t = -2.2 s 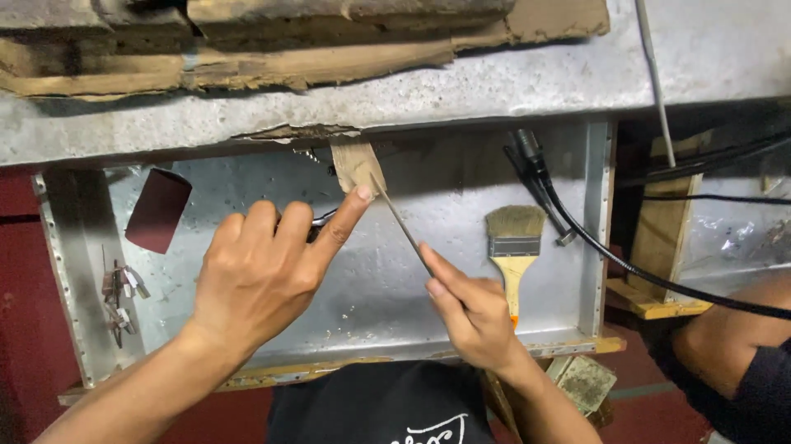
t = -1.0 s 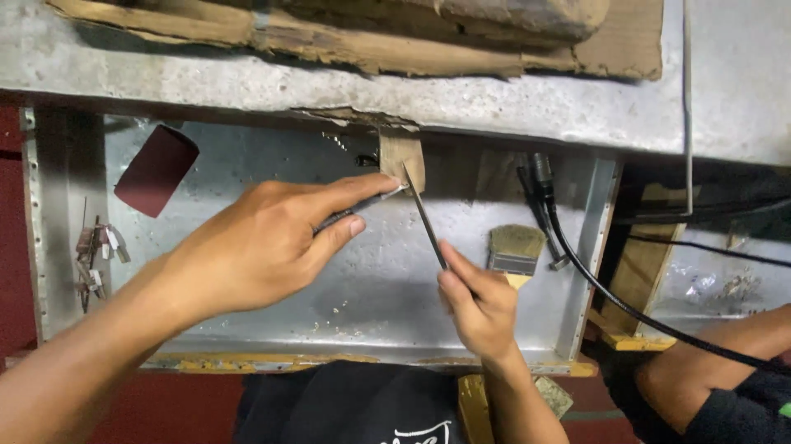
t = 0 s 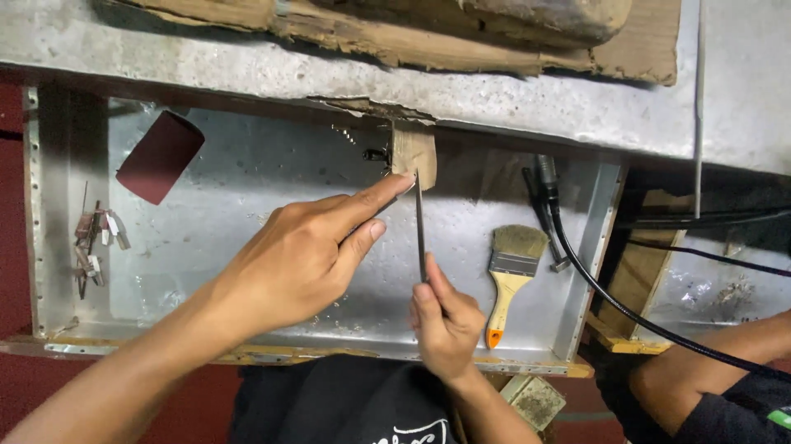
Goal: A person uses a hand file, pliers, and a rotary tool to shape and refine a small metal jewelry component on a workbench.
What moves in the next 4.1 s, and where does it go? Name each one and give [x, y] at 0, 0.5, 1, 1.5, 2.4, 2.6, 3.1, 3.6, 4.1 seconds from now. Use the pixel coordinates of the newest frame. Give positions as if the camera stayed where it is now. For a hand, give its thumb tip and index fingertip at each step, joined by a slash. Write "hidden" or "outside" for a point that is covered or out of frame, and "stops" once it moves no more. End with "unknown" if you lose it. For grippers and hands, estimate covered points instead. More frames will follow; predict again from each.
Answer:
pointed steel hand file: [420, 231] [430, 215] [426, 211] [413, 231] [481, 277] [487, 270] [437, 222] [440, 226] [444, 227]
dark metal pliers: [358, 227] [349, 212] [353, 216] [366, 227] [399, 353] [399, 354] [359, 208] [373, 205] [374, 208]
tiny metal jewelry piece: [413, 184] [410, 182] [416, 183] [414, 185] [459, 326] [459, 326] [418, 191] [430, 189] [429, 188]
left hand: [378, 232]/[407, 173] [371, 221]/[411, 172] [376, 224]/[413, 172] [383, 233]/[407, 177] [411, 369]/[454, 322] [413, 367]/[455, 322] [373, 216]/[409, 188] [349, 199]/[421, 181] [348, 199]/[421, 178]
right hand: [420, 289]/[431, 259] [445, 272]/[450, 242] [435, 263]/[444, 231] [409, 290]/[422, 261] [449, 332]/[451, 308] [451, 331]/[451, 310] [452, 288]/[457, 252] [458, 290]/[466, 261] [460, 296]/[470, 265]

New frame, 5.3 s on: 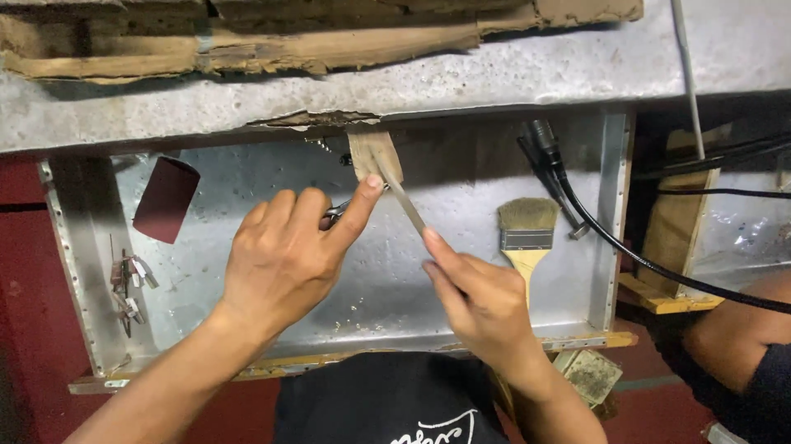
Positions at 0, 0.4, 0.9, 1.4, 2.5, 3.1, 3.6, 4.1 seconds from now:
pointed steel hand file: [405, 205] [403, 199] [415, 210] [433, 211] [467, 203] [408, 202] [407, 224] [402, 216]
dark metal pliers: [332, 215] [334, 214] [332, 213] [348, 233] [349, 295] [330, 220] [333, 219] [338, 224]
left hand: [313, 210]/[374, 180] [322, 205]/[376, 179] [325, 207]/[374, 178] [361, 244]/[378, 186] [363, 310]/[391, 251] [346, 232]/[365, 173] stops
right hand: [432, 265]/[430, 233] [428, 259]/[425, 230] [437, 269]/[440, 241] [453, 279]/[457, 240] [437, 283]/[438, 238] [423, 268]/[426, 228] [414, 286]/[421, 245] [402, 279]/[413, 241]

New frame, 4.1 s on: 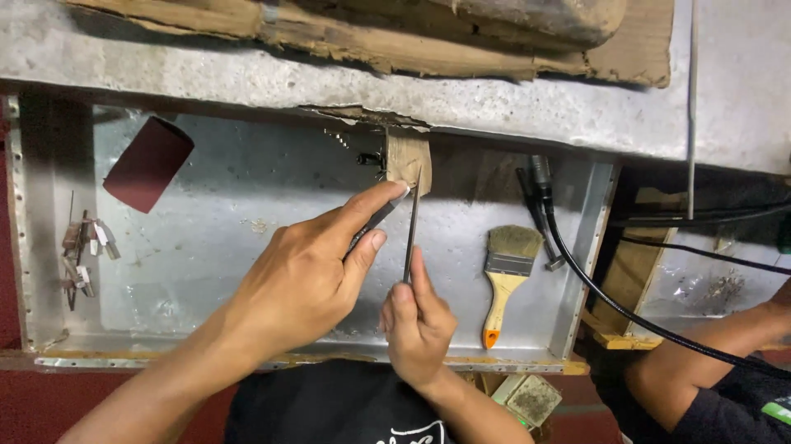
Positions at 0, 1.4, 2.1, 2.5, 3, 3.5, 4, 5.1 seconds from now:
pointed steel hand file: [412, 228] [422, 233] [491, 187] [475, 299] [497, 274] [461, 215] [421, 220] [421, 219]
dark metal pliers: [366, 228] [357, 225] [385, 338] [390, 362] [392, 364] [348, 240] [368, 216] [371, 212]
tiny metal jewelry piece: [409, 189] [407, 187] [458, 306] [456, 328] [458, 333] [420, 208] [425, 197] [424, 194]
left hand: [377, 241]/[398, 185] [373, 235]/[401, 182] [409, 353]/[453, 299] [401, 377]/[448, 315] [384, 383]/[452, 327] [359, 244]/[405, 209] [348, 213]/[417, 189] [341, 203]/[418, 189]
right hand: [402, 290]/[420, 254] [426, 295]/[435, 255] [467, 251]/[470, 230] [441, 340]/[455, 310] [463, 332]/[458, 319] [455, 289]/[480, 245] [434, 287]/[443, 249] [437, 283]/[444, 248]

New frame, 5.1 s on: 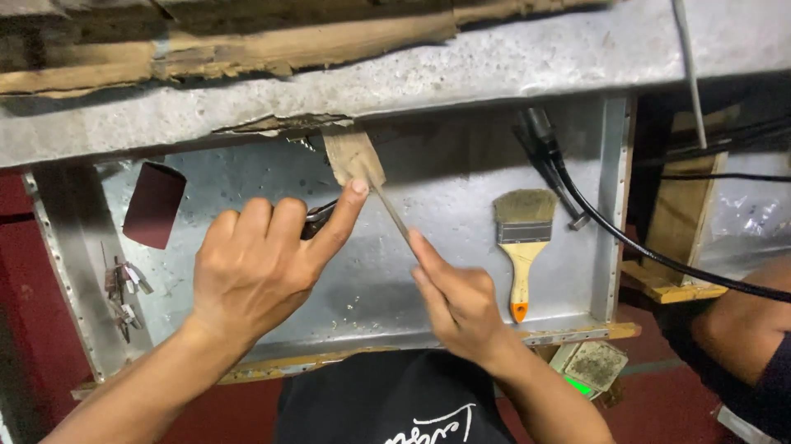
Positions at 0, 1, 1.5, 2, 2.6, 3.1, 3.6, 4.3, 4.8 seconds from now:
pointed steel hand file: [391, 210] [397, 220] [376, 202] [396, 220] [394, 214] [489, 207] [474, 233] [395, 219] [397, 211]
dark metal pliers: [318, 217] [319, 219] [317, 219] [315, 222] [312, 225] [367, 353] [372, 368] [329, 242] [327, 239]
tiny metal jewelry piece: [371, 187] [372, 190] [366, 190] [370, 188] [369, 191] [424, 305] [432, 315] [362, 192] [358, 189]
left hand: [287, 214]/[360, 184] [291, 218]/[361, 186] [292, 216]/[357, 185] [286, 221]/[357, 186] [290, 220]/[356, 187] [388, 370]/[413, 299] [384, 387]/[420, 307] [343, 251]/[350, 195] [338, 248]/[348, 188]
right hand: [421, 272]/[418, 236] [428, 285]/[426, 246] [404, 258]/[399, 221] [424, 279]/[424, 243] [413, 258]/[413, 220] [455, 284]/[451, 279] [440, 310]/[434, 282] [407, 281]/[411, 237] [407, 274]/[412, 229]

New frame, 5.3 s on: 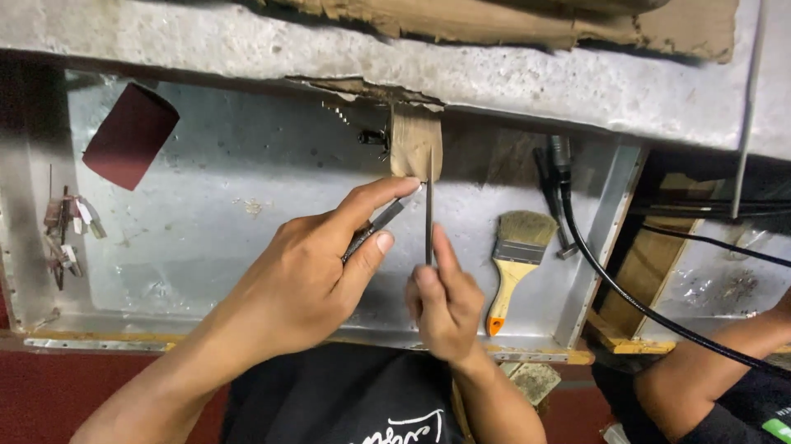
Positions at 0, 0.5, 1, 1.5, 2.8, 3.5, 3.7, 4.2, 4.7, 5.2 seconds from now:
pointed steel hand file: [429, 210] [428, 228] [426, 192] [424, 206] [445, 186] [521, 313] [527, 339] [561, 382] [556, 398] [550, 387]
dark metal pliers: [368, 232] [370, 230] [370, 231] [369, 235] [372, 221] [384, 384] [384, 379] [394, 383] stops
tiny metal jewelry piece: [423, 184] [423, 185] [422, 185] [419, 185] [417, 185] [462, 357] [462, 354] [449, 389] stops
left hand: [387, 240]/[413, 182] [383, 240]/[411, 184] [384, 244]/[414, 182] [384, 245]/[411, 181] [375, 239]/[408, 180] [391, 398]/[442, 348] [379, 396]/[438, 346] [436, 396]/[432, 342] stops
right hand: [425, 273]/[441, 231] [429, 290]/[441, 247] [416, 258]/[437, 215] [405, 270]/[431, 229] [447, 260]/[460, 213] [467, 354]/[472, 327] [465, 346]/[463, 337] [451, 386]/[457, 375] [443, 396]/[447, 381] [441, 388]/[449, 374]

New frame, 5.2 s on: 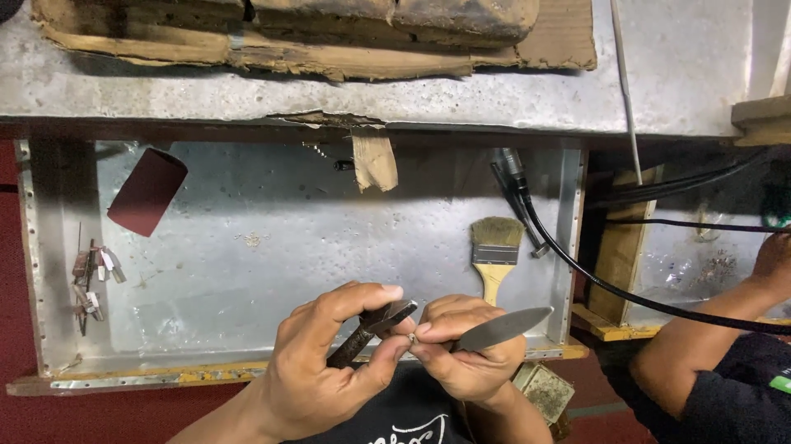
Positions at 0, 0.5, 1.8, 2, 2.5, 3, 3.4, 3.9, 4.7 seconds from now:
pointed steel hand file: [501, 328] [504, 325] [510, 308] [504, 324] [504, 294] [504, 295] [507, 297] [490, 347] [468, 259]
tiny metal jewelry piece: [413, 338] [411, 337] [416, 340] [411, 342] [413, 333] [412, 333] [412, 333] [406, 329] [400, 324]
left hand: [406, 338]/[392, 293] [404, 338]/[390, 290] [409, 344]/[393, 294] [402, 347]/[398, 287] [404, 343]/[385, 283] [401, 340]/[385, 282] [403, 340]/[385, 280] [398, 330]/[381, 279] [394, 329]/[365, 287]
right hand: [413, 343]/[419, 332] [410, 347]/[420, 332] [426, 342]/[424, 330] [419, 340]/[418, 329] [424, 335]/[424, 323] [423, 336]/[423, 324] [421, 338]/[422, 325] [411, 328]/[416, 320] [460, 289]/[451, 260]

